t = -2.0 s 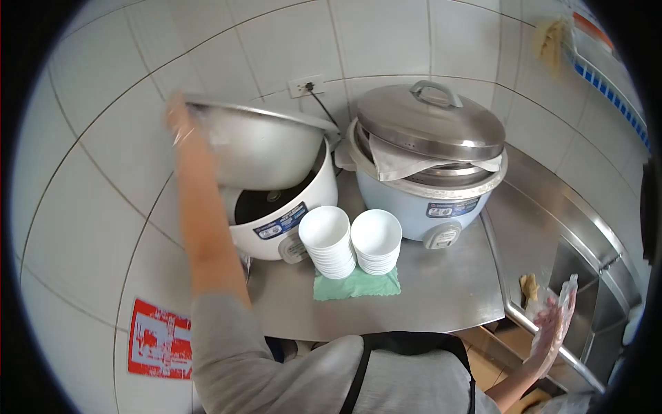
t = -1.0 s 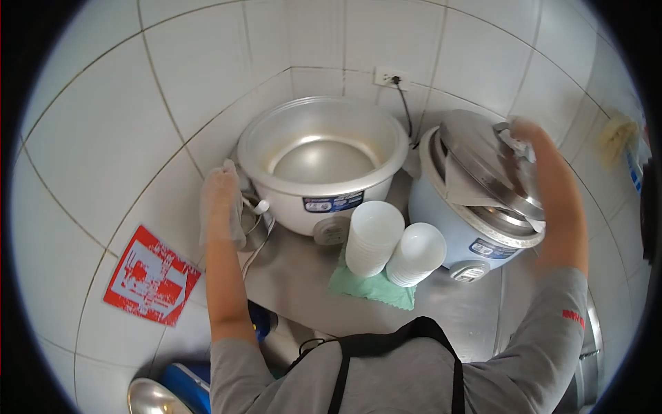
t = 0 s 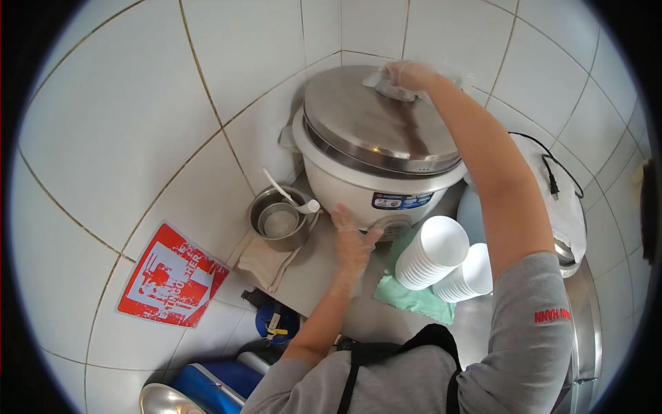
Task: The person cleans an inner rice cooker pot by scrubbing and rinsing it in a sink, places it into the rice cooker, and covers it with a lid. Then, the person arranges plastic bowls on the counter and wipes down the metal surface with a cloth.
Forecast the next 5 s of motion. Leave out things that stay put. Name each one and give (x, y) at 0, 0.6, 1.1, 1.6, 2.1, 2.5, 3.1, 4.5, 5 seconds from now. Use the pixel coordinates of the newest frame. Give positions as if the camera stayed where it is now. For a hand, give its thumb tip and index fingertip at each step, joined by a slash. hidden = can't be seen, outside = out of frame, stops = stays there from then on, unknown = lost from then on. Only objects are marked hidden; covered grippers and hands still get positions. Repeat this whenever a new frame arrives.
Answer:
clear plastic gloves: hidden hidden (485, 336) outside hidden hidden hidden hidden hidden
left hand: (378, 232)/(340, 206) (376, 236)/(346, 212) (472, 304)/(479, 289) (540, 395)/(536, 401) unknown
right hand: (393, 83)/(384, 75) (376, 94)/(380, 61) (464, 336)/(477, 319) outside unknown

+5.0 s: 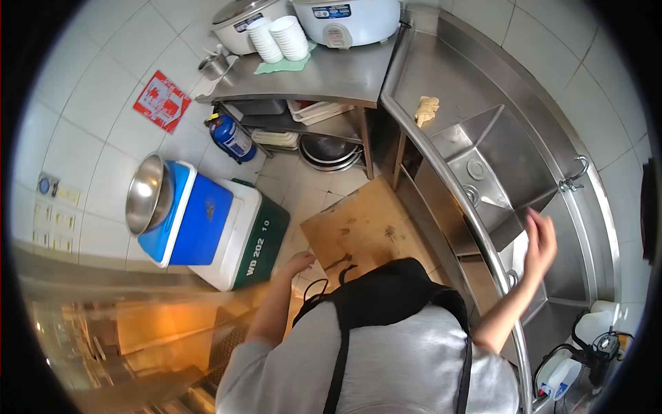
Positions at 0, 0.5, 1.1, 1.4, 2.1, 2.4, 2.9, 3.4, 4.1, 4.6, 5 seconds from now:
tall stack of white bowls: (264, 39) (264, 39) (264, 39) (264, 39) (264, 39) (264, 39) (264, 39) (264, 39) (265, 32) (275, 17) (278, 18)
stack of white bowls: (290, 38) (290, 38) (290, 38) (290, 38) (290, 38) (294, 35) (306, 39) (324, 40) (317, 38) stops
yellow rag: (426, 110) (426, 110) (367, 56) (294, 71) (323, 61) stops
left hand: (315, 257)/(314, 260) (265, 209)/(267, 211) (244, 117)/(247, 119) (256, 75)/(260, 74) (268, 49)/(277, 55) (282, 46)/(286, 53) (287, 47)/(297, 52) (289, 60)/(298, 59) (259, 42)/(257, 35) (272, 30)/(269, 21) (278, 30)/(277, 23)
right hand: (531, 221)/(530, 213) (421, 73)/(421, 76) (372, 57)/(374, 53) (296, 79)/(294, 69) (283, 53)/(303, 34) (279, 50)/(304, 33) (291, 55)/(318, 43) (306, 54)/(333, 44) (262, 56)/(279, 37) (271, 39)/(288, 23) (274, 38)/(291, 24)

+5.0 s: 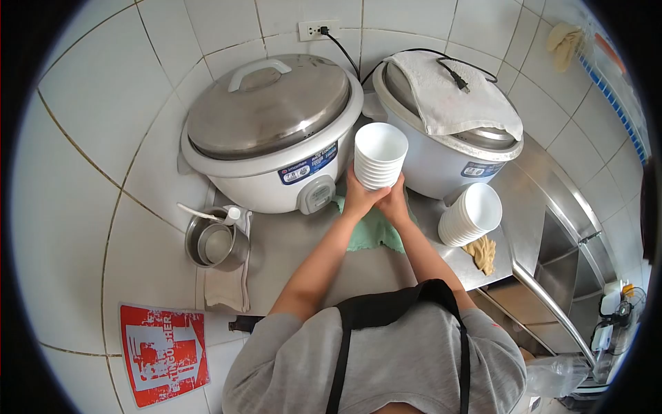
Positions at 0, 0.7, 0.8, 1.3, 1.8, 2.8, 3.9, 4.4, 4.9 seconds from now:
stack of white bowls: (471, 214) (471, 214) (471, 214) (472, 215) (433, 207) (369, 210) (362, 217) (356, 214) (354, 218)
short stack of white bowls: hidden hidden hidden hidden hidden (366, 190) (413, 204) (403, 207) (403, 207)
yellow rag: (481, 254) (481, 254) (481, 254) (481, 254) (481, 254) (481, 254) (481, 254) (489, 246) (478, 210)
left hand: (389, 188)/(358, 159) (361, 277)/(343, 249) (357, 279)/(337, 253) (469, 198)/(453, 194) (410, 202)/(415, 200) (366, 197)/(348, 179) (419, 224)/(402, 202) (367, 243)/(335, 229) (364, 265)/(343, 243)
right hand: (367, 197)/(393, 166) (377, 222)/(401, 191) (396, 246)/(402, 230) (456, 245)/(493, 214) (419, 246)/(457, 205) (360, 231)/(405, 175) (399, 226)/(439, 199) (453, 246)/(456, 229) (466, 217)/(476, 204)

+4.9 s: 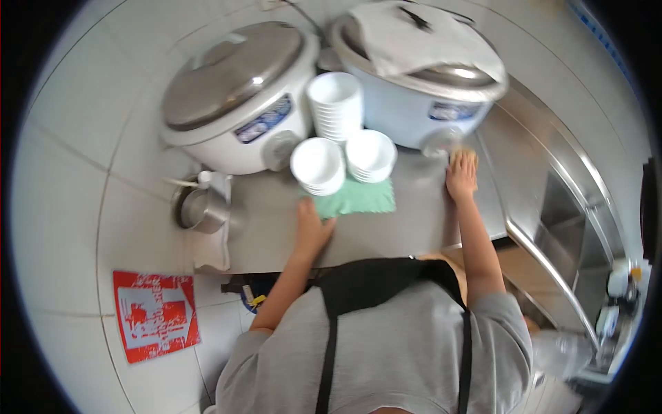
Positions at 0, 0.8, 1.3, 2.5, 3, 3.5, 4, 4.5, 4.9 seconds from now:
yellow rag: (463, 160) (257, 238) (292, 242) (420, 210) (420, 210) (420, 210) (420, 210) (483, 209) (572, 277)
black power cord with plug: (418, 20) (418, 20) (418, 20) outside (130, 27) (160, 146) (167, 134) stops
left hand: (332, 219)/(310, 197) (240, 221)/(246, 215) (238, 217)/(245, 213) (193, 234)/(198, 228) (180, 206)/(187, 198) (208, 220)/(214, 216) (239, 211)/(248, 207) (431, 259)/(437, 261) (492, 276)/(494, 275)
right hand: (450, 168)/(462, 154) (282, 244)/(260, 242) (314, 244)/(302, 242) outside (144, 4)/outside (151, 135)/(150, 134) (290, 181)/(288, 176) (480, 217)/(482, 207) (578, 276)/(578, 273)

